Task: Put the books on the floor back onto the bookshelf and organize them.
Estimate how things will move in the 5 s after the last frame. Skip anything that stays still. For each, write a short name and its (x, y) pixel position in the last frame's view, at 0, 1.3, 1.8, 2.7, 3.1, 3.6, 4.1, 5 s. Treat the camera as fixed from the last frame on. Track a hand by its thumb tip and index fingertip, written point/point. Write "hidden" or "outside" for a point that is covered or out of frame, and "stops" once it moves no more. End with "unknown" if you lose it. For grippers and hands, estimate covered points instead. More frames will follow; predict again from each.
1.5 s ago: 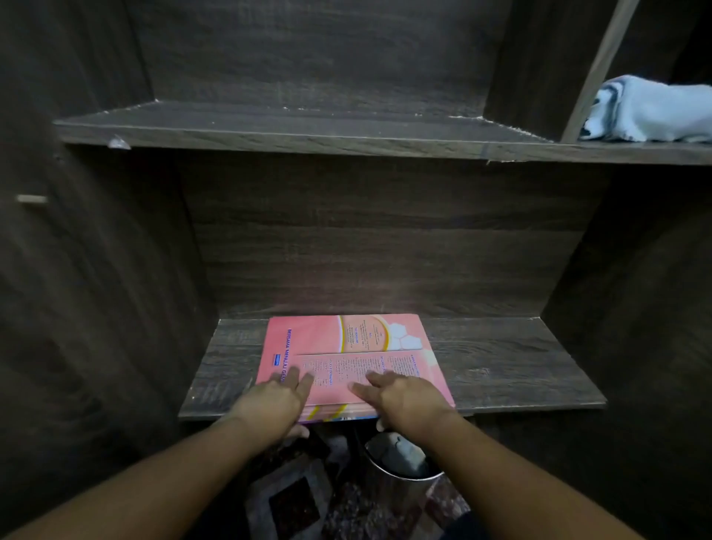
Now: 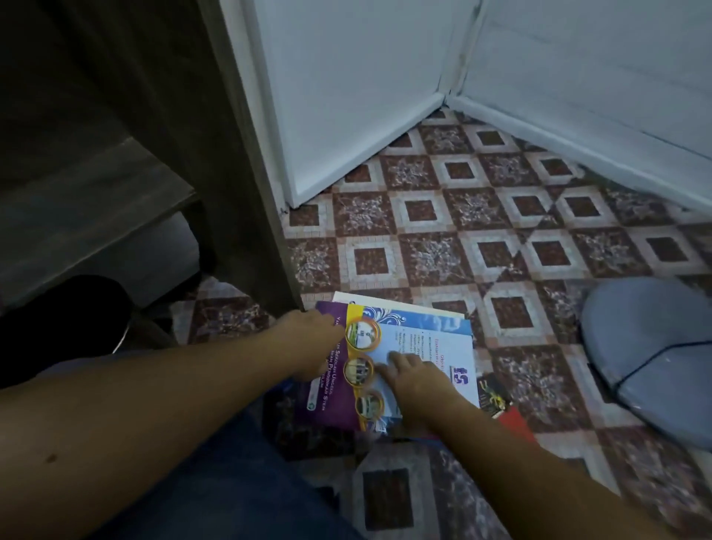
purple and blue notebook: (389, 367) (386, 321) (332, 255) outside outside outside outside outside
stack of books with teal Strategi workbook: hidden (387, 345) (338, 316) hidden outside outside outside hidden
left hand: (332, 361)/(339, 332) (326, 338)/(343, 328) (301, 287)/(307, 260) outside outside outside outside outside
right hand: (391, 419)/(380, 358) (403, 362)/(398, 340) (384, 269)/(369, 258) outside outside outside outside outside

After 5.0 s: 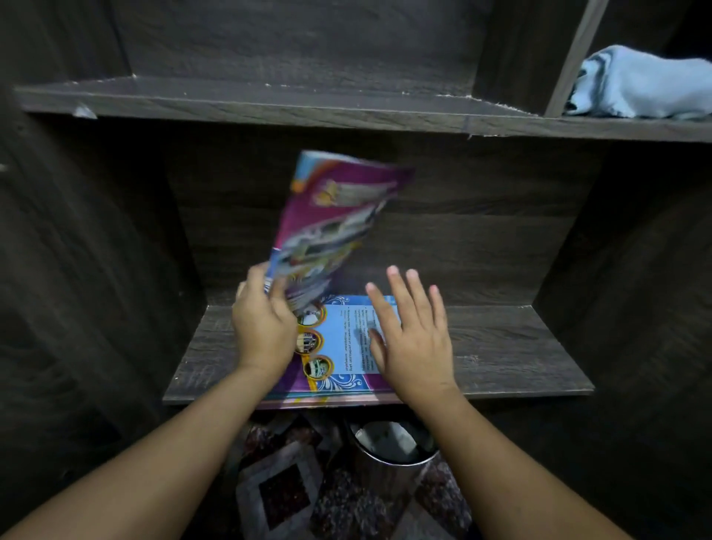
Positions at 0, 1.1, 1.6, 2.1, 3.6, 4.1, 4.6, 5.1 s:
purple and blue notebook: (328, 232) (346, 268) (331, 271) (337, 323) (331, 336) (331, 336) (332, 321) (354, 164)
stack of books with teal Strategi workbook: (339, 345) (339, 345) (339, 345) (339, 345) (347, 389) (350, 387) (355, 347) (371, 255)
left hand: (274, 285)/(278, 271) (302, 303)/(301, 291) (279, 321)/(304, 276) (308, 381)/(327, 334) (342, 386)/(342, 354) (331, 391)/(348, 358) (315, 353)/(327, 337) (310, 273)/(303, 261)
right hand: (374, 327)/(376, 281) (393, 319)/(396, 278) (386, 321)/(399, 289) (410, 361)/(438, 344) (372, 386)/(370, 353) (376, 379)/(367, 349) (401, 337)/(392, 329) (401, 309)/(448, 266)

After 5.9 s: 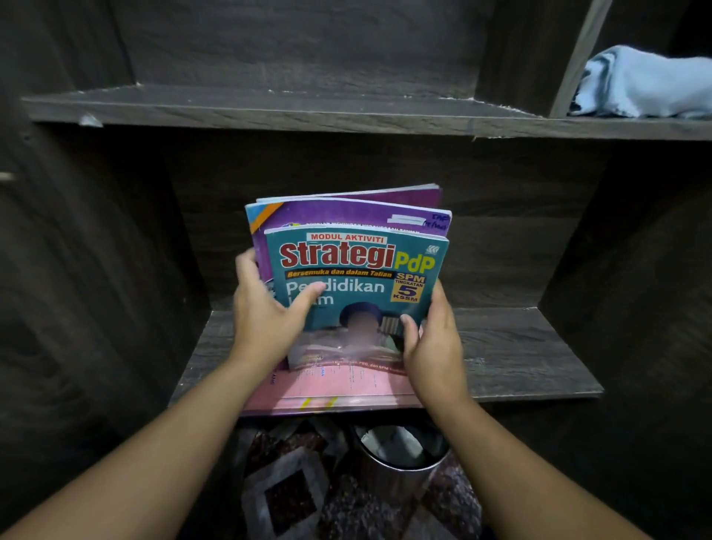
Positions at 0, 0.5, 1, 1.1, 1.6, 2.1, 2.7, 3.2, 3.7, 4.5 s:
stack of books with teal Strategi workbook: (350, 289) (352, 290) (251, 276) (214, 281) (170, 320) (146, 299) stops
pink book: (339, 386) (339, 386) (339, 386) (339, 386) (339, 386) (339, 386) (339, 386) (344, 348) (346, 331) (276, 258)
left hand: (320, 286)/(272, 249) (356, 251)/(320, 204) (243, 221)/(213, 193) (191, 217)/(172, 182) (155, 214)/(146, 196) (261, 315)/(243, 275) (345, 418)/(341, 365) (343, 411)/(350, 365) (339, 363)/(342, 335) (263, 299)/(257, 293)
right hand: (406, 315)/(430, 271) (389, 317)/(432, 266) (332, 393)/(332, 350) (313, 401)/(309, 357) (333, 405)/(323, 375) (348, 394)/(342, 364) (400, 417)/(387, 365) (408, 401)/(385, 361) (424, 358)/(411, 337) (364, 376)/(358, 369)

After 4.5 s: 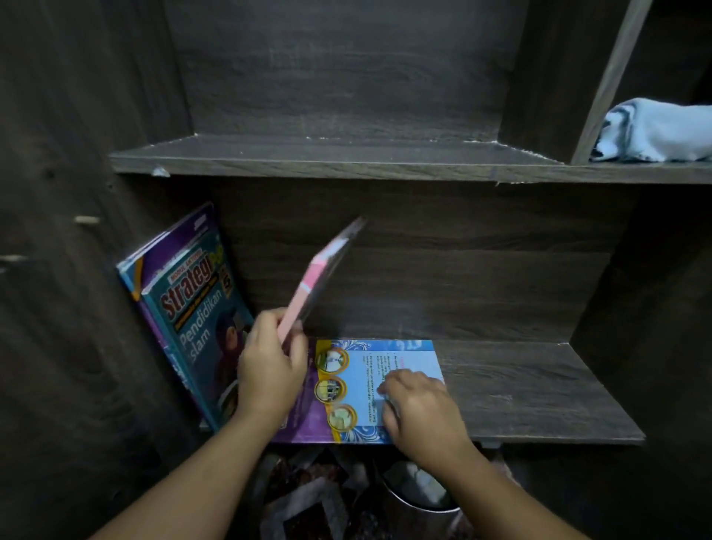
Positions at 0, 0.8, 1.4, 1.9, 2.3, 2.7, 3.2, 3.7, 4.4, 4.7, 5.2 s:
pink book: (311, 292) (237, 318) (262, 310) (230, 343) (207, 317) stops
purple and blue notebook: (362, 390) (367, 391) (404, 401) (396, 391) (391, 389) (390, 367) (364, 355) (384, 329) (249, 330) (232, 343) (218, 347)
left hand: (294, 327)/(289, 320) (235, 214)/(197, 216) (243, 215)/(207, 227) (179, 245)/(172, 235) (285, 359)/(274, 323) (359, 412)/(369, 376) (339, 386)/(349, 372) (341, 328)/(350, 303) (211, 266)/(224, 227) (192, 275)/(213, 212) (190, 275)/(168, 227)
right hand: (387, 406)/(382, 399) (358, 429)/(351, 415) (381, 439)/(363, 420) (375, 433)/(350, 414) (399, 431)/(378, 398) (411, 408)/(397, 399) (439, 358)/(434, 347) (437, 330)/(449, 295) (335, 424)/(330, 376) (325, 400)/(318, 367) (286, 366)/(277, 336)

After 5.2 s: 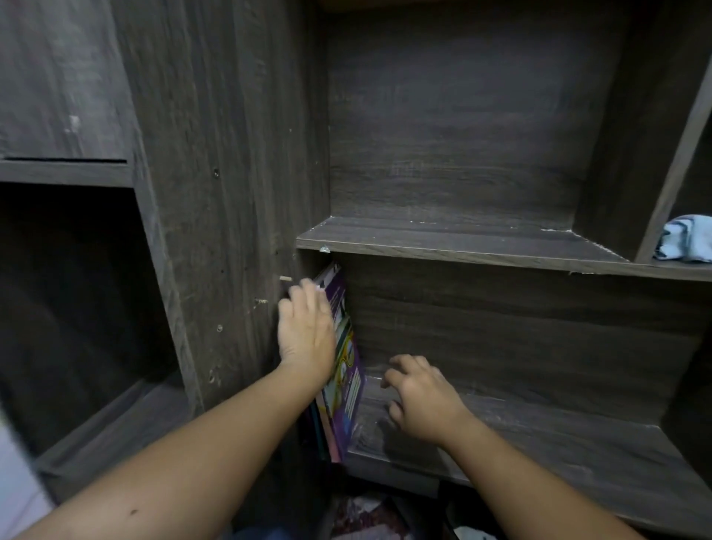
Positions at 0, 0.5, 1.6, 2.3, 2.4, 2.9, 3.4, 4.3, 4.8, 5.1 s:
stack of books with teal Strategi workbook: (316, 429) (316, 429) (327, 381) (314, 386) (307, 392) (296, 416) (322, 492) (385, 381) (358, 363) (342, 364)
pink book: (323, 412) (322, 376) (346, 373) (343, 371) (336, 368) (320, 375) (320, 383) stops
purple and blue notebook: (343, 373) (344, 362) (362, 366) (354, 369) (348, 367) (338, 364) (348, 375) (348, 375) (348, 375) hidden
left hand: (328, 318)/(318, 284) (312, 311)/(312, 308) (311, 309)/(298, 298) (296, 342)/(290, 327) (301, 348)/(288, 322) (289, 342)/(283, 328) (299, 381)/(282, 365) (362, 322)/(346, 315) (337, 319)/(323, 294) (323, 305)/(320, 291)
right hand: (388, 396)/(380, 372) (350, 388)/(346, 334) (342, 349)/(350, 290) (339, 344)/(344, 287) (330, 343)/(333, 285) (342, 350)/(332, 311) (384, 363)/(373, 342) (415, 371)/(405, 351) (398, 377)/(387, 358) (361, 399)/(360, 366)

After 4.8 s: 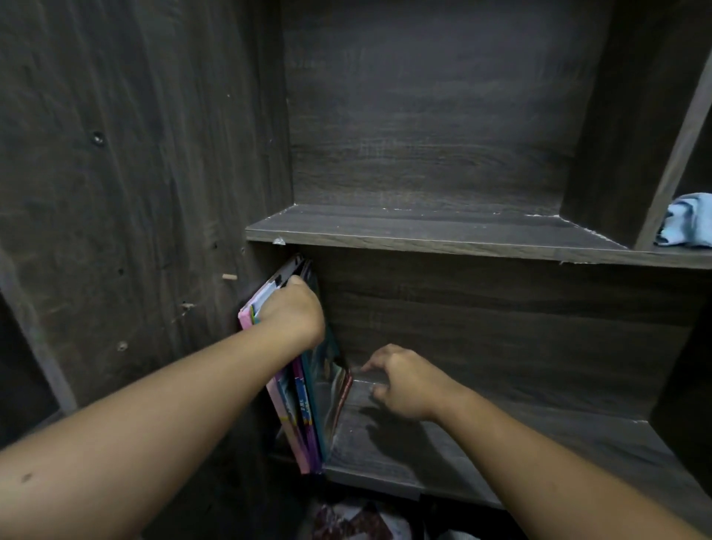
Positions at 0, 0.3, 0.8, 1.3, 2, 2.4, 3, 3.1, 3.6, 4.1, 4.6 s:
stack of books with teal Strategi workbook: (320, 373) (306, 374) (310, 375) (290, 381) (299, 375) (315, 321) hidden hidden hidden hidden hidden
pink book: (278, 401) (278, 401) (278, 386) (255, 407) (258, 414) hidden hidden hidden hidden hidden hidden
left hand: (300, 321)/(284, 292) (283, 305)/(281, 289) (294, 307)/(269, 300) (284, 293)/(280, 274) (312, 340)/(312, 301) (474, 415)/(451, 393) outside outside outside outside outside
right hand: (370, 384)/(358, 363) (329, 411)/(329, 372) (290, 425)/(313, 333) (288, 418)/(291, 336) (392, 384)/(381, 357) (556, 402)/(543, 367) outside outside outside unknown

